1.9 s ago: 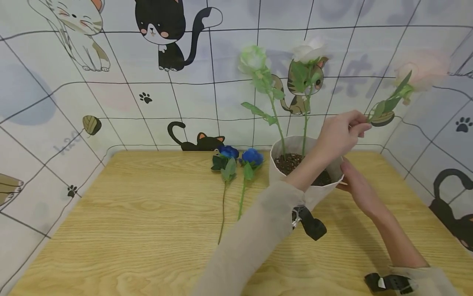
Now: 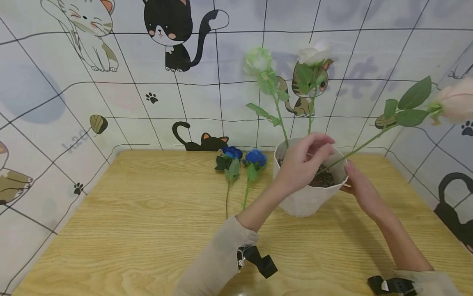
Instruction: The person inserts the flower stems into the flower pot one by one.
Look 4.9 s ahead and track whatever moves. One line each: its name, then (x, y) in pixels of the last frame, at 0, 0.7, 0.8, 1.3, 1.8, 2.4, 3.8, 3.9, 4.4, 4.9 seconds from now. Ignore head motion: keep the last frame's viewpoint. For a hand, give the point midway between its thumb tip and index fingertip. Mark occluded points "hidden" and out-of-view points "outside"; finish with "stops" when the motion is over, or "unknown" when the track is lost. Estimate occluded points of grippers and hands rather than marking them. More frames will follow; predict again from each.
dark blue rose with brownish stem: (230, 179) (230, 179) (230, 179) (230, 179) (230, 179) (230, 179) (226, 177) (225, 176) (223, 169) (225, 160)
left hand: (335, 145) (300, 150) (293, 151) (258, 162) (236, 172) (227, 180) (232, 187) (231, 186) (229, 180) (230, 170)

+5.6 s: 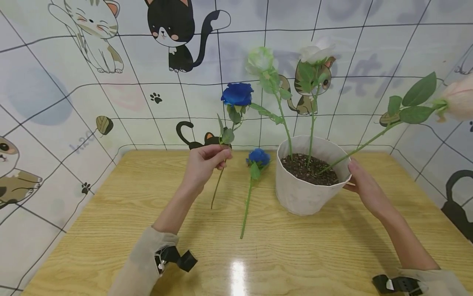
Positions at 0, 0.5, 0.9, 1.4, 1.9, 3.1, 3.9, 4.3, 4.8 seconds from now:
dark blue rose with brownish stem: (231, 135) (224, 112) (222, 97) (221, 91) (252, 101) (264, 113) (267, 124) stops
left hand: (233, 151) (232, 136) (233, 121) (244, 111) (268, 118) (277, 128) (279, 135) stops

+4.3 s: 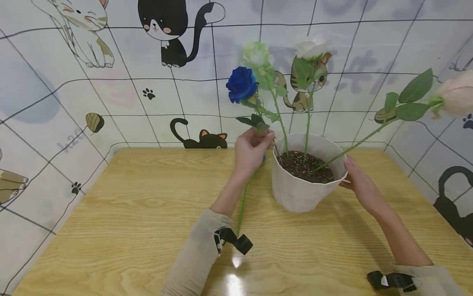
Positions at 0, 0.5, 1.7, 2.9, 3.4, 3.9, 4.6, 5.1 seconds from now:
bright blue rose with green stem: (245, 191) (245, 191) (245, 191) (245, 191) (245, 185) (242, 182) (222, 155) (207, 136)
left hand: (275, 134) (276, 132) (254, 149) (246, 177) (249, 183) (247, 182) (231, 157) (217, 138)

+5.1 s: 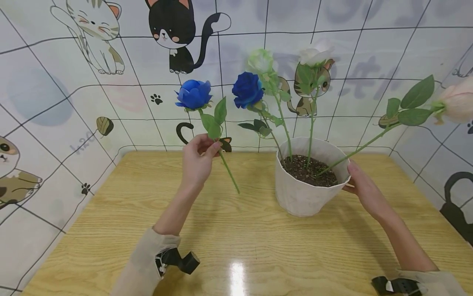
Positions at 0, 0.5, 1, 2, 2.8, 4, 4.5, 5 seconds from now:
bright blue rose with green stem: (214, 138) (212, 128) (232, 122) (275, 128) (284, 140) (293, 152) (289, 152) (276, 153)
left hand: (222, 141) (225, 135) (244, 130) (285, 133) (294, 146) (297, 158) (293, 160) (284, 165)

